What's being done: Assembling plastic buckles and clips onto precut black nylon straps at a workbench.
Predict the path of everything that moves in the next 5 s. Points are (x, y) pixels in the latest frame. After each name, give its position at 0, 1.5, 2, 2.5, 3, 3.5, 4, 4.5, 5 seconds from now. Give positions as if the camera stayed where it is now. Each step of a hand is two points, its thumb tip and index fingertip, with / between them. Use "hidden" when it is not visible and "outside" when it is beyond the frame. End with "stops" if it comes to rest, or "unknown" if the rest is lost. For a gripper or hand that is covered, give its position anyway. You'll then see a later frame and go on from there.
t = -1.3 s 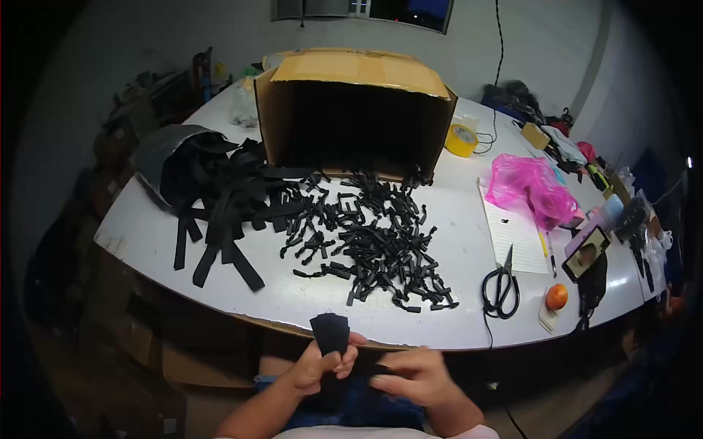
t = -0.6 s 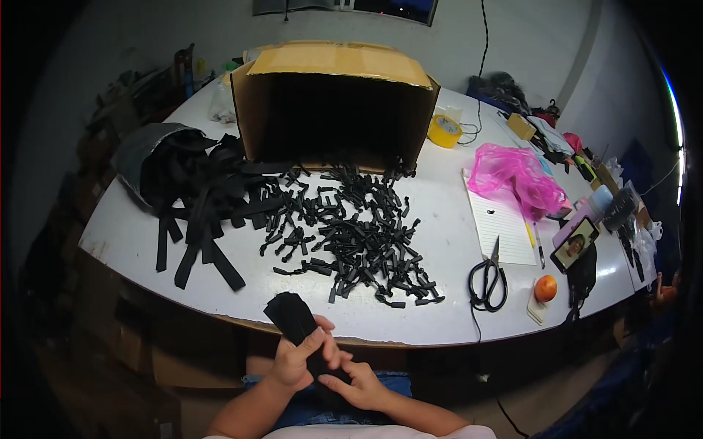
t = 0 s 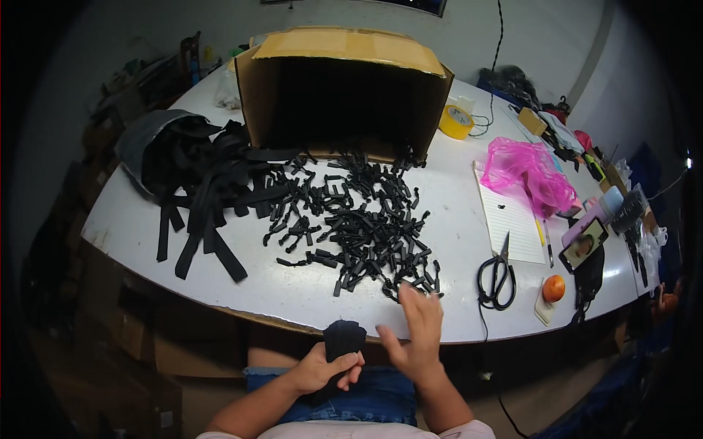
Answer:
bundle of black nylon straps: (344, 342) (319, 332) (327, 340) (325, 343) (313, 347) (313, 345) (321, 347) (321, 349) (317, 352)
small black plastic clip: hidden (390, 304) (354, 328) (354, 338) (356, 339) (352, 348) (352, 352) (351, 356) (346, 351)
left hand: (355, 356)/(360, 361) (344, 344)/(344, 335) (354, 349)/(350, 342) (351, 351)/(350, 346) (350, 349)/(348, 343) (348, 353)/(350, 344) (348, 357)/(348, 349) stops
right hand: (380, 328)/(407, 291) (388, 305)/(393, 299) (362, 345)/(362, 337) (362, 350)/(363, 340) (357, 351)/(360, 344) (352, 356)/(352, 353) stops

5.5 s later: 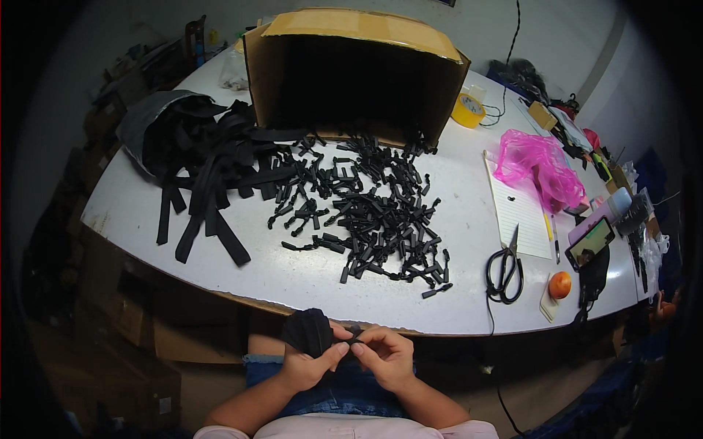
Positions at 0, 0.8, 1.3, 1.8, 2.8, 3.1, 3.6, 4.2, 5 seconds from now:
bundle of black nylon straps: (309, 334) (316, 332) (324, 338) (319, 340) (325, 332) (331, 332) (316, 334) (320, 325) (332, 335)
small black plastic clip: (392, 277) (392, 277) (392, 277) (392, 277) (392, 277) (392, 277) (392, 277) (392, 282) (354, 330)
right hand: (355, 348)/(357, 340) (356, 343)/(357, 342) (359, 347)/(355, 347) (359, 349)/(360, 344) (341, 336)/(341, 314) (349, 338)/(355, 325) (357, 344)/(351, 341) (404, 288)/(400, 275) (367, 341)/(356, 330)

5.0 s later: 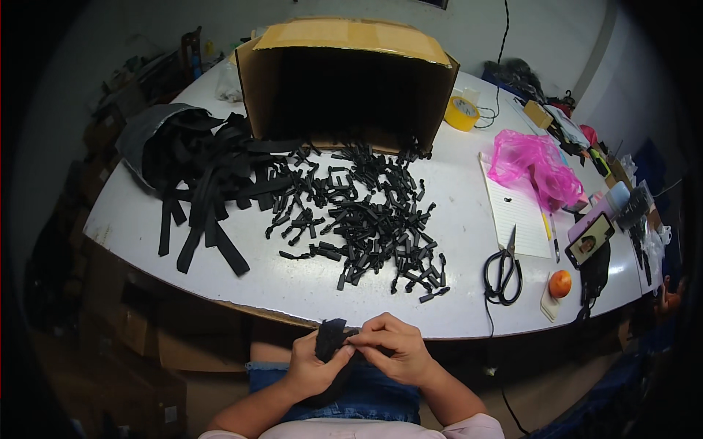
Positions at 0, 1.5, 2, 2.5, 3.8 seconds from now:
bundle of black nylon straps: (330, 341) (308, 338) (309, 339) (318, 344) (322, 334)
left hand: (350, 348)/(351, 339) (343, 347)/(343, 335) (344, 346)/(347, 338) (348, 354)/(351, 342) (342, 352)/(340, 355)
right hand: (364, 346)/(353, 336) (355, 346)/(355, 342) (352, 347)/(353, 344) (357, 354)/(354, 354) (344, 345)/(338, 327)

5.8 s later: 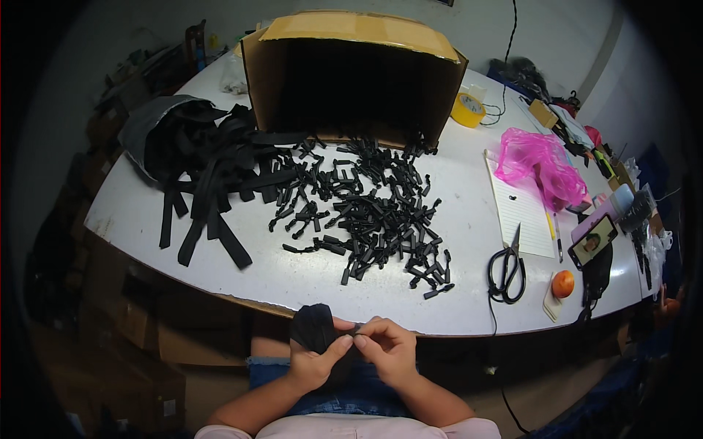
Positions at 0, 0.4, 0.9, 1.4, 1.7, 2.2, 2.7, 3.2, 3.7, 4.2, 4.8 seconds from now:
bundle of black nylon straps: (313, 329) (316, 330) (318, 337) (329, 359) (321, 346) (326, 343) (328, 355) (318, 346) (325, 326) (314, 338) (324, 325)
small black plastic clip: (355, 330) (353, 337) (354, 343) (356, 349) (353, 356) (353, 351) (350, 353) (350, 351) (351, 346) (352, 341) hidden
left hand: (351, 339)/(351, 326) (349, 342)/(354, 331) (348, 349)/(352, 335) (352, 354)/(354, 341) (351, 363)/(348, 352) (353, 358)/(352, 351) (350, 358)/(350, 349) (350, 352)/(348, 344) (343, 346)/(347, 339) (348, 347)/(348, 338) (349, 338)/(351, 333)
right hand: (359, 339)/(361, 332) (356, 342)/(356, 340) (359, 350)/(357, 348) (361, 351)/(358, 349) (361, 359)/(364, 349) (358, 354)/(361, 346) (359, 355)/(359, 347) (357, 360)/(356, 350) (338, 345)/(331, 326) (356, 350)/(354, 350) (408, 278)/(408, 271)

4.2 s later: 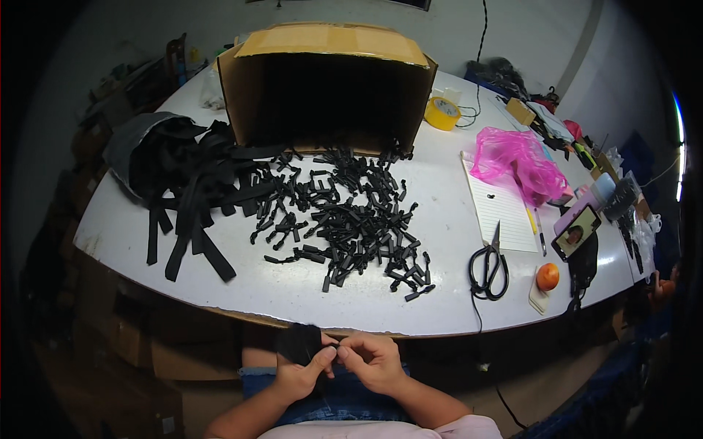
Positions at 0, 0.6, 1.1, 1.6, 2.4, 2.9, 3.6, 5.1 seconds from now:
bundle of black nylon straps: (300, 345) (308, 331) (312, 338) (311, 339) (301, 341) (295, 340) (295, 338) (303, 329)
small black plastic clip: hidden (389, 275) (338, 331) (337, 333) (335, 330) (336, 335) (336, 343) hidden
left hand: (333, 351)/(333, 343) (334, 342)/(336, 338) (338, 347)/(335, 342) (339, 349)/(336, 345) (337, 349)/(337, 345) (333, 343)/(332, 333) (332, 349)/(335, 340) (318, 339)/(325, 339)
right hand: (341, 354)/(339, 354) (388, 281)/(387, 275) (348, 345)/(342, 335) (350, 347)/(344, 336) (350, 346)/(346, 337) (342, 345)/(341, 333) (342, 348)/(342, 346) (326, 361)/(329, 348)

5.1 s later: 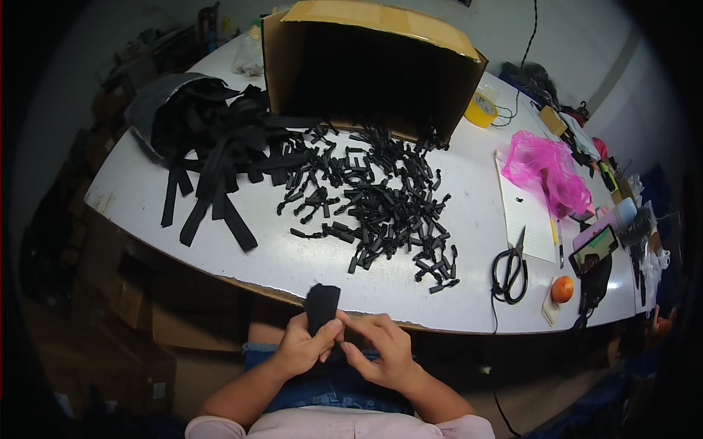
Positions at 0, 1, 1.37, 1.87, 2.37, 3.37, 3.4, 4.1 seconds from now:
bundle of black nylon straps: (322, 311) (324, 329) (331, 317) (323, 316) stops
small black plastic clip: (423, 272) (423, 272) (419, 276) (392, 293) (398, 278) (361, 322) (360, 321) (358, 328)
left hand: (337, 322)/(343, 323) (354, 344)/(357, 335) (355, 333)/(355, 329) (351, 330)/(347, 324) (352, 330)/(348, 323) (354, 328)/(354, 315) (354, 329)/(355, 315) (353, 332)/(356, 322)
right hand: (342, 346)/(347, 333) (369, 333)/(370, 328) (417, 286)/(419, 281) (395, 298)/(397, 290) (395, 304)/(400, 293) (361, 332)/(366, 323) (359, 333)/(364, 324) (362, 333)/(364, 331)

